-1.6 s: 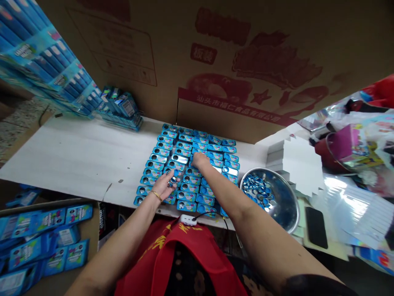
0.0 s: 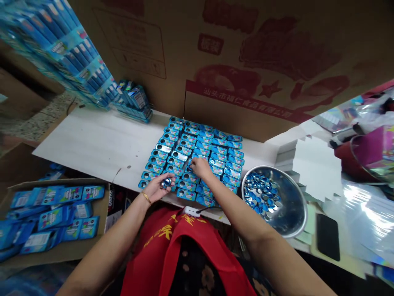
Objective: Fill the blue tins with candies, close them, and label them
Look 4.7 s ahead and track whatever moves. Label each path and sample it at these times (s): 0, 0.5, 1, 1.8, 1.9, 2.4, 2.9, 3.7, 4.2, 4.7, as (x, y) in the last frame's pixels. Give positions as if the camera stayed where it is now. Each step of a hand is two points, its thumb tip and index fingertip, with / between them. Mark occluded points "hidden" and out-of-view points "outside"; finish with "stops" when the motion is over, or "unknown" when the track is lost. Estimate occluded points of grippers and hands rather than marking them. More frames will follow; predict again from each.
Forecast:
handful of round blue caps: (166, 183) (161, 181) (155, 184) (162, 181) (163, 182) (158, 187) (154, 185) (155, 188) (152, 188) hidden
left hand: (170, 175)/(173, 176) (164, 177)/(168, 173) (160, 177)/(165, 175) (165, 181)/(170, 174) (165, 183)/(171, 174) (165, 185)/(169, 179) (159, 183)/(165, 175) (159, 187)/(167, 178) (156, 185)/(164, 176) (146, 186)/(149, 183)
right hand: (191, 166)/(191, 164) (185, 170)/(186, 163) (173, 176)/(171, 175) unknown

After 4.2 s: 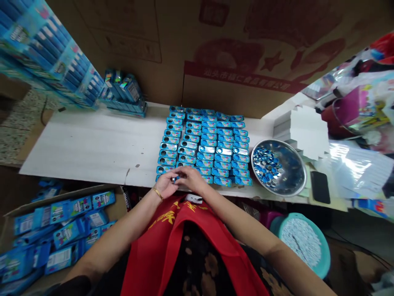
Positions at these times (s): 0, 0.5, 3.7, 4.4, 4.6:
handful of round blue caps: hidden hidden hidden (239, 162) (202, 167)
left hand: (179, 176)/(183, 166) (168, 179)/(170, 176) (184, 174)/(185, 168) (221, 155)/(230, 159) (201, 156)/(206, 160)
right hand: (179, 179)/(178, 173) (170, 180)/(167, 181) (254, 169)/(267, 166) (237, 161)/(235, 159) (205, 165)/(199, 162)

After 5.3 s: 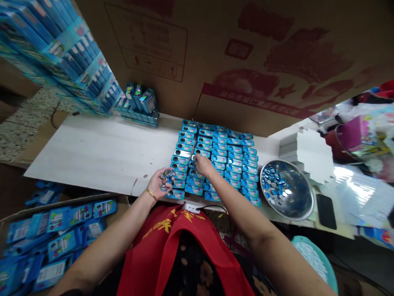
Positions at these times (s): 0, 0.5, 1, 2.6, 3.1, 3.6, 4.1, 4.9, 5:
handful of round blue caps: (166, 179) (167, 177) (178, 180) (171, 173) (181, 173) (174, 171) (181, 164) stops
left hand: (167, 170)/(171, 169) (171, 168)/(176, 166) (181, 171)/(183, 173) (174, 163)/(177, 165) (183, 161)/(185, 165) (177, 160)/(182, 160) (192, 166)/(189, 159) (180, 157)/(180, 153) (182, 155)/(181, 153)
right hand: (196, 163)/(193, 161) (192, 165)/(195, 158) (185, 172)/(181, 169) (195, 158)/(197, 152) (184, 166)/(181, 163) (198, 152)/(200, 145) (186, 163)/(184, 163) (197, 146)/(197, 142) (186, 156)/(183, 154)

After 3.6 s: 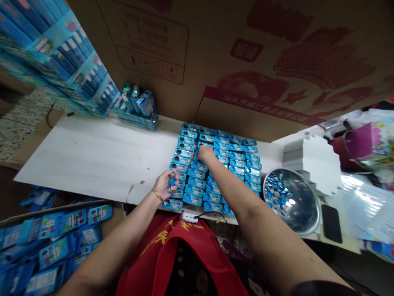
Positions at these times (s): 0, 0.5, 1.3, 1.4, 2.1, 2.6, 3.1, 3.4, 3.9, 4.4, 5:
handful of round blue caps: (172, 182) (179, 174) (174, 176) (176, 174) (175, 173) (178, 170) (182, 163) (177, 162) (178, 163) hidden hidden
left hand: (175, 170)/(181, 169) (190, 177)/(188, 168) (178, 166)/(179, 161) (180, 164)/(180, 161) (177, 161)/(180, 159) (174, 155)/(183, 155) (185, 153)/(188, 151) (181, 154)/(185, 151) (175, 150)/(184, 150) (175, 146)/(182, 147) (166, 167)/(169, 164)
right hand: (198, 159)/(200, 151) (184, 173)/(183, 172) (196, 153)/(197, 149) (184, 165)/(181, 162) unknown

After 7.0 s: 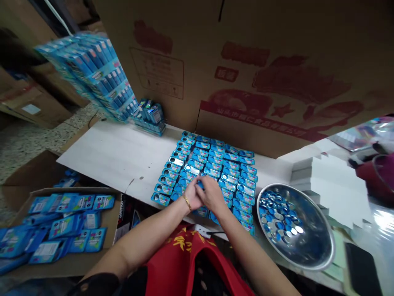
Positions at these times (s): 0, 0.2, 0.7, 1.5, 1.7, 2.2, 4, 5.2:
handful of round blue caps: (200, 185) (182, 176) (168, 158) (165, 150) (161, 151) (159, 150) (154, 155) (154, 160)
left hand: (201, 177)/(209, 181) (184, 167)/(184, 168) (169, 154)/(171, 153) (164, 145)/(167, 146) (160, 146)/(163, 147) (158, 145)/(160, 146) (154, 153)/(158, 148) (153, 153)/(159, 153)
right hand: (199, 185)/(197, 181) (182, 174)/(178, 169) (170, 156)/(167, 154) (183, 135)/(183, 135) (187, 132)/(187, 131) (183, 134)/(186, 131) unknown

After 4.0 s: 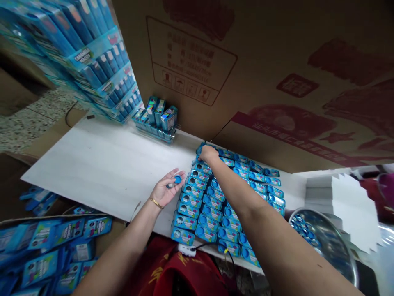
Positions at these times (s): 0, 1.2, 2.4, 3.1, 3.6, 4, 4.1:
handful of round blue caps: (175, 182) (174, 188) (183, 193) hidden hidden hidden hidden
left hand: (176, 181)/(178, 170) (172, 177)/(179, 177) (165, 179)/(177, 181) (165, 189)/(170, 189) (175, 214)/(181, 211) (212, 230)/(217, 229) (227, 234)/(234, 234)

